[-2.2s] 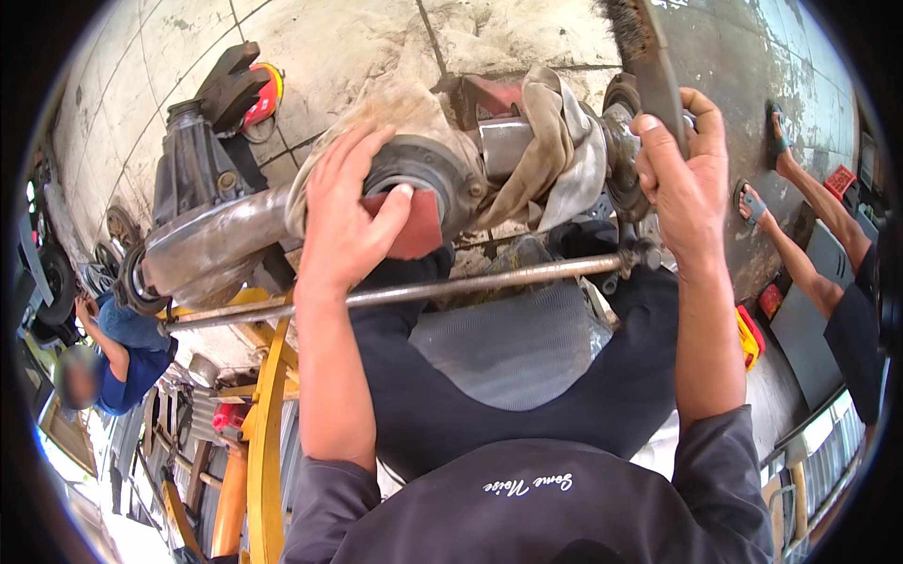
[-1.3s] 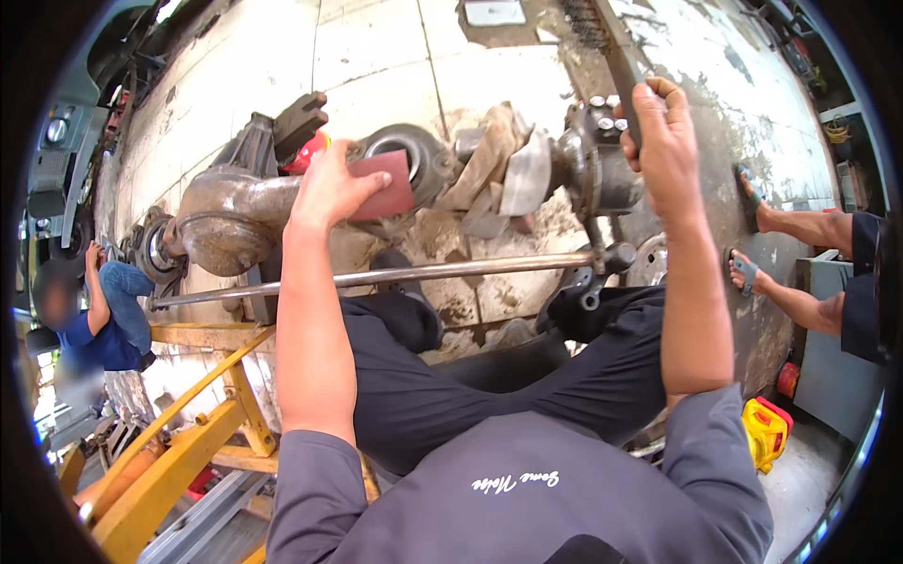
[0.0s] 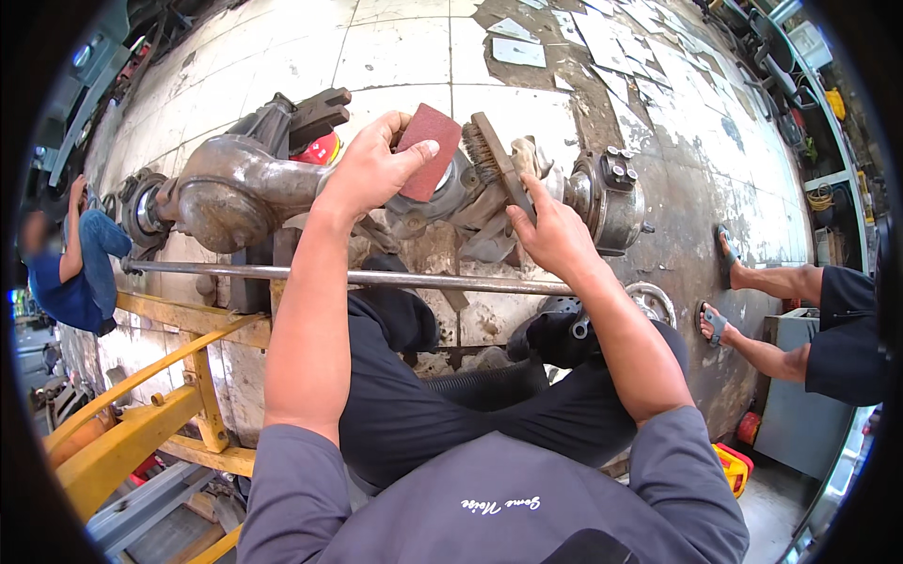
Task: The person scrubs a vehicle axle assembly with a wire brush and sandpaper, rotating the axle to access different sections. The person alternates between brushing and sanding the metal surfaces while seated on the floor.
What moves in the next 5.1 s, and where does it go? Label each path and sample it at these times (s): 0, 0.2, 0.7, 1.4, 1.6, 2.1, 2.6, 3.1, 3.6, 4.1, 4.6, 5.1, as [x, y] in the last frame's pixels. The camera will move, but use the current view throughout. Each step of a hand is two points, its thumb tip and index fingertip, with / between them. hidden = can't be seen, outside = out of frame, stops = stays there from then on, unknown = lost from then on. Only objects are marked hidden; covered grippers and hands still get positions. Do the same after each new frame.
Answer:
wooden wire brush: [501, 166] [501, 157] [546, 178] [546, 182] [546, 182] [546, 182] [546, 182] [546, 182] [546, 182] [544, 179] [524, 147] [365, 129]
red sandpaper piece: [426, 151] [432, 151] [458, 148] [669, 152] [615, 148] [613, 158] [646, 165] [629, 154] [611, 162] [610, 165] [623, 142] [609, 162]
left hand: [433, 142]/[426, 131] [439, 141]/[434, 129] [458, 136]/[459, 128] [478, 162]/[466, 129] [464, 159]/[454, 128] [455, 158]/[448, 131] [451, 150]/[445, 123] [454, 147]/[448, 125] [540, 228]/[522, 195] [553, 229]/[515, 229] [492, 179]/[488, 190] [352, 141]/[349, 160]
right hand: [513, 209]/[529, 178] [519, 197]/[537, 169] [555, 204]/[564, 191] [662, 166]/[662, 155] [638, 182]/[626, 146] [638, 193]/[618, 155] [654, 198]/[633, 159] [654, 193]/[633, 161] [645, 196]/[623, 159] [641, 196]/[615, 156] [651, 185]/[626, 143] [630, 187]/[610, 156]

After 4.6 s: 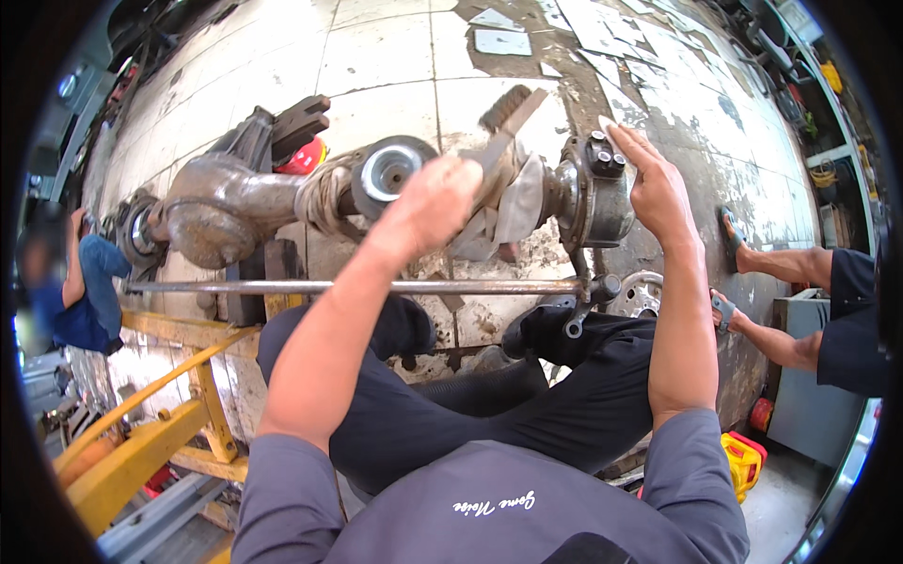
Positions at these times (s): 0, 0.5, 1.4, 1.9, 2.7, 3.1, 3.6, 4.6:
wooden wire brush: [494, 145] [331, 142] [345, 148] [348, 151] [350, 147] [345, 147] [349, 149] [503, 151]
red sandpaper piece: [608, 130] [596, 153] [597, 150] [632, 157] [612, 152] [609, 148] [625, 154] [612, 151]
left hand: [466, 182]/[462, 194] [320, 156]/[322, 174] [325, 162]/[317, 191] [330, 163]/[321, 190] [347, 164]/[332, 190] [341, 163]/[333, 198] [347, 164]/[337, 193] [501, 203]/[471, 188]
right hand: [642, 175]/[612, 131] [620, 178]/[596, 146] [625, 176]/[607, 146] [649, 190]/[625, 153] [634, 187]/[611, 149] [625, 178]/[610, 150] [635, 185]/[625, 153] [624, 185]/[612, 149]

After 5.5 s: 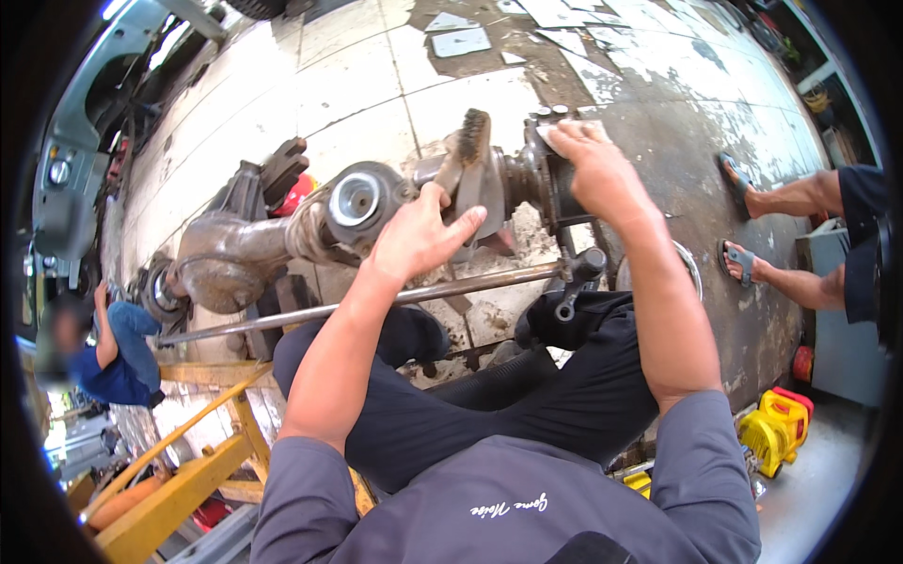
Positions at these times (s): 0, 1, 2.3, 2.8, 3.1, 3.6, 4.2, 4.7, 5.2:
wooden wire brush: [459, 166] [477, 171] [477, 171] [477, 171] [477, 171] [466, 152] [451, 135] stops
red sandpaper piece: [552, 137] [560, 124] [560, 116] [554, 120] [553, 121] [563, 122] [589, 130] [579, 128] [579, 125]
round metal hub flange: [361, 200] [368, 196] [261, 277] [262, 275] [253, 285] stops
left hand: [478, 215]/[436, 205] [385, 207]/[362, 166] [269, 282]/[247, 256] [276, 280]/[248, 251] [310, 234]/[286, 194] [468, 193]/[441, 164] [453, 176]/[424, 136] stops
right hand: [585, 163]/[555, 131] [589, 142]/[565, 116] [587, 133]/[566, 111] [585, 139]/[559, 115] [585, 140]/[560, 117] [593, 153]/[564, 121] [616, 158]/[592, 122] [605, 157]/[577, 125] [595, 150]/[573, 126]

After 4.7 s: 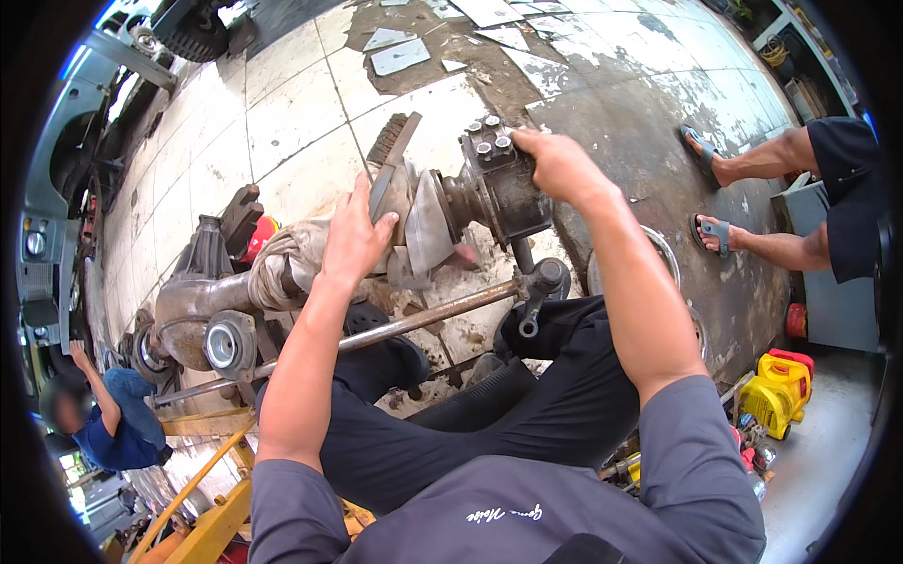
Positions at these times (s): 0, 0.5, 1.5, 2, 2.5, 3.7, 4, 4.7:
red sandpaper piece: [515, 135] [516, 131] [529, 139] [525, 139] [548, 145] [540, 139] [522, 149] [520, 139]
right hand: [546, 162]/[513, 133] [536, 154]/[511, 133] [542, 165]/[522, 145] [539, 166]/[523, 145] [565, 176]/[544, 132] [545, 156]/[532, 133] [535, 170]/[522, 140] [529, 172]/[517, 125]

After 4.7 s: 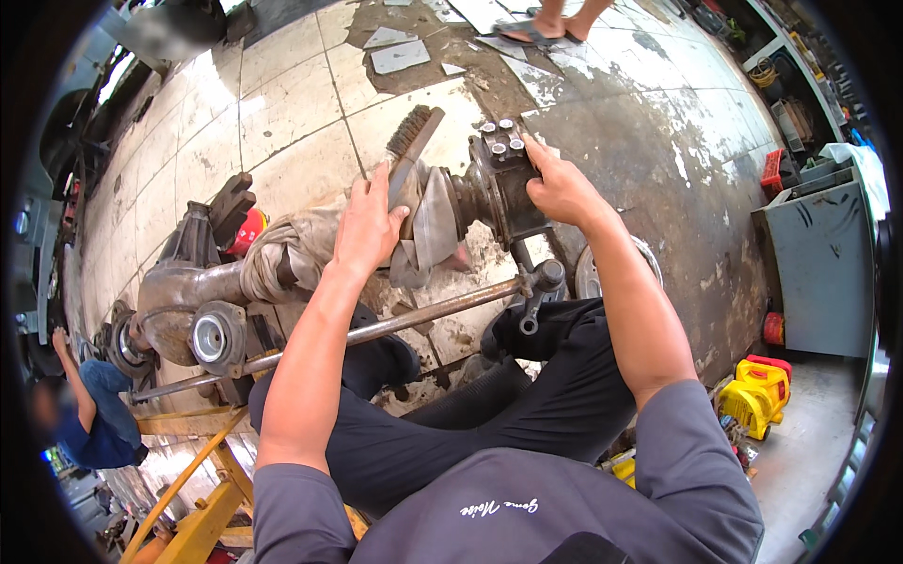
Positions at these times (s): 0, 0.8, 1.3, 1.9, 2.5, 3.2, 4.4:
wooden wire brush: [405, 164] [402, 161] [403, 162] [336, 216] [339, 221] [340, 213] [343, 228]
red sandpaper piece: [529, 142] [523, 140] [524, 139] [533, 147] [524, 142] [531, 140] [501, 136]
left hand: [400, 209]/[382, 163] [400, 210]/[382, 168] [400, 203]/[382, 168] [338, 257]/[314, 221] [346, 265]/[333, 245] [355, 253]/[331, 241] [356, 283]/[341, 270]
right hand: [536, 174]/[526, 128] [544, 176]/[516, 136] [551, 172]/[523, 136] [547, 180]/[531, 141] [548, 176]/[533, 137] [546, 161]/[528, 130] [530, 170]/[500, 136]

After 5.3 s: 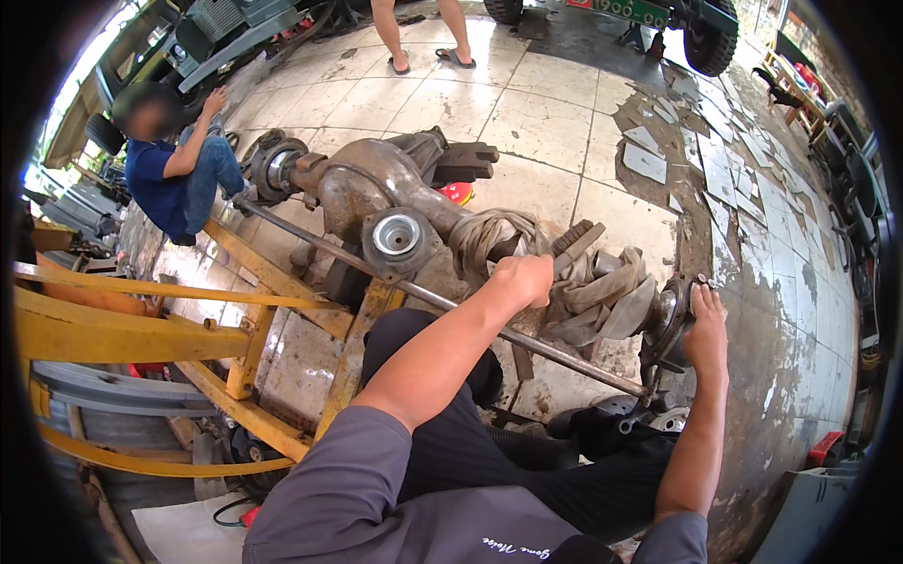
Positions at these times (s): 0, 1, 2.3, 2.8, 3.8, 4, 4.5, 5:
wooden wire brush: [563, 258] [565, 257] [514, 218] [507, 227] [512, 228] stops
left hand: [541, 299]/[537, 274] [546, 308]/[536, 275] [511, 247]/[496, 228] [503, 259]/[485, 247] [508, 264]/[491, 249] [507, 269]/[490, 250] stops

